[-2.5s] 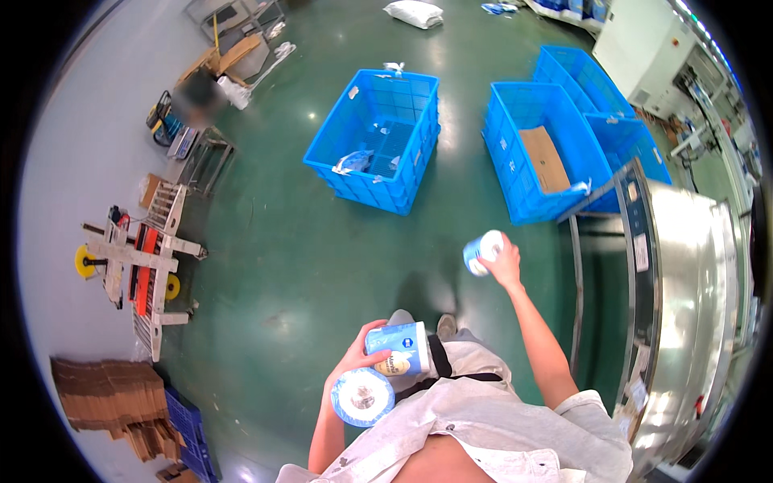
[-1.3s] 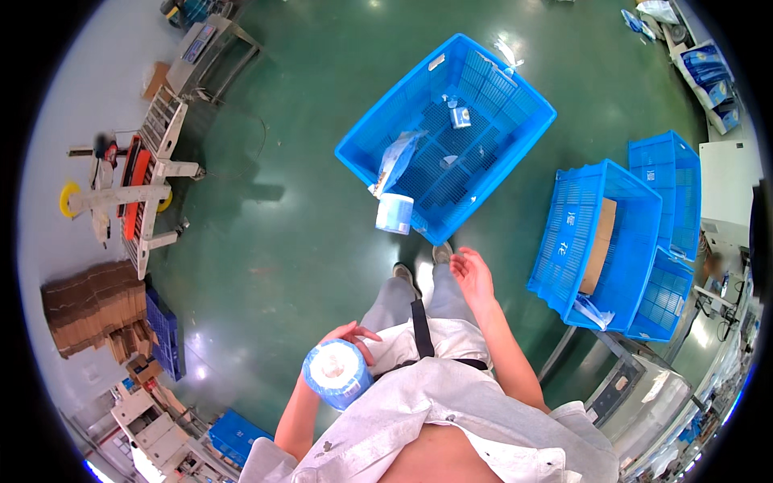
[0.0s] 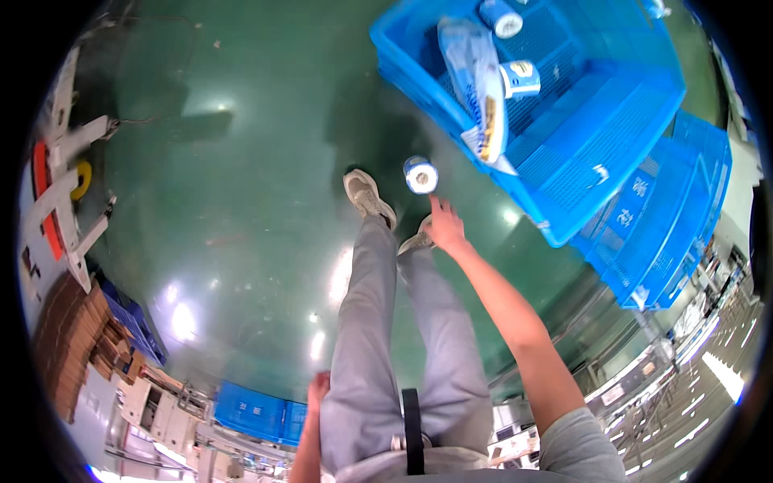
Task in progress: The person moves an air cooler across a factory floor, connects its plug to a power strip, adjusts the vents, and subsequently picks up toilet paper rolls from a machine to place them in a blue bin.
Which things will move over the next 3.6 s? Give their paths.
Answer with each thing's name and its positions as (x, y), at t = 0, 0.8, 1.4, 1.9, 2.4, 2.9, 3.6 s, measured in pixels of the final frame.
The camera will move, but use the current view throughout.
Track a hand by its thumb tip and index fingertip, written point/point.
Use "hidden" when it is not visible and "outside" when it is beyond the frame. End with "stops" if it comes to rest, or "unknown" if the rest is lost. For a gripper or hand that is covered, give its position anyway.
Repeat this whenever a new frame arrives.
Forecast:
blue plastic crate with bag strap: (543, 109) (543, 109) (561, 40) (592, 52) (577, 67) (597, 130) (512, 268)
blue-wrapped toilet paper roll: (420, 175) (526, 103) (525, 90) (525, 83) stops
left hand: (330, 374)/(333, 373) (331, 346)/(331, 340) (364, 310)/(362, 296) (453, 224)/(504, 195) (321, 215)/(318, 193) (353, 202)/(353, 185) (407, 326)/(410, 311)
right hand: (432, 221)/(437, 200) (490, 172)/(537, 137) (450, 169)/(457, 138) (417, 204)/(413, 180) (408, 249)/(409, 240) (322, 367)/(322, 367) (283, 361)/(285, 358)

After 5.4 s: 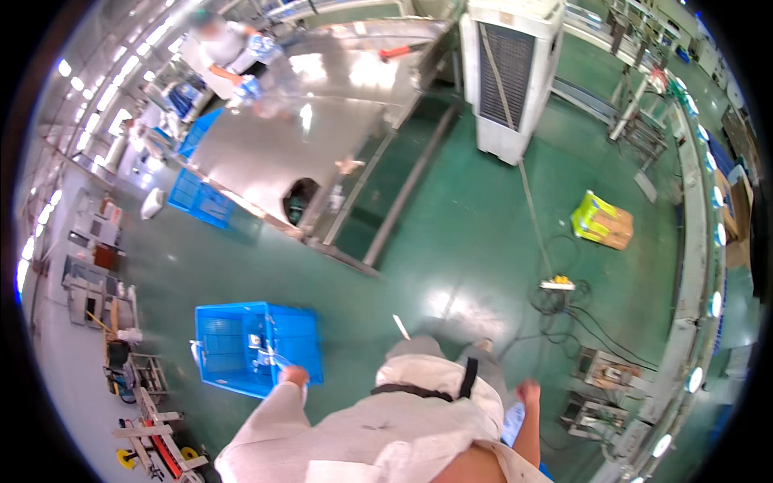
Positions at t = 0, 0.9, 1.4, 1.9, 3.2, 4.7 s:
blue plastic crate with bag strap: (256, 348) (363, 327) (417, 274) (454, 263) (444, 220) (441, 208)
left hand: (305, 385)/(301, 382) (467, 302)/(461, 309) (499, 160)/(493, 172) (538, 225)/(529, 229) (550, 270)/(543, 275) (477, 310)/(478, 310)
right hand: (519, 383)/(519, 389) (565, 222)/(562, 225) (501, 186)/(479, 169) (476, 116)/(478, 119) (513, 82)/(509, 87) (532, 201)/(524, 197)

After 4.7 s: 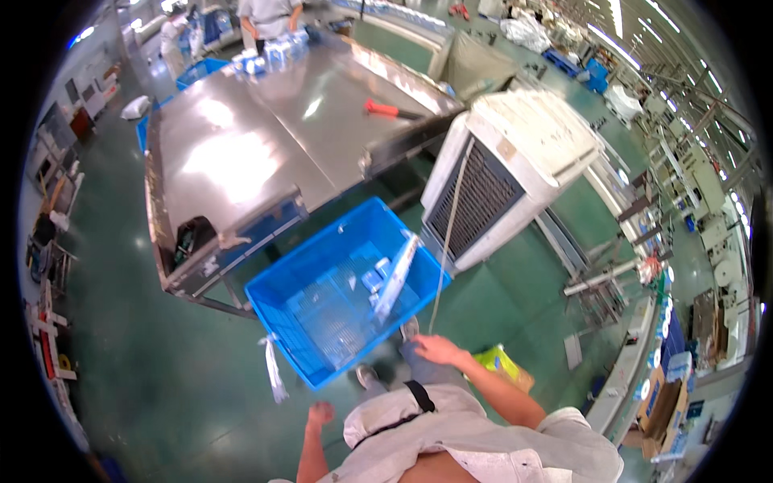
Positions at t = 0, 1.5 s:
left hand: (325, 403)/(328, 402) (216, 414)/(214, 408)
right hand: (416, 352)/(413, 341) (352, 349)/(358, 345)

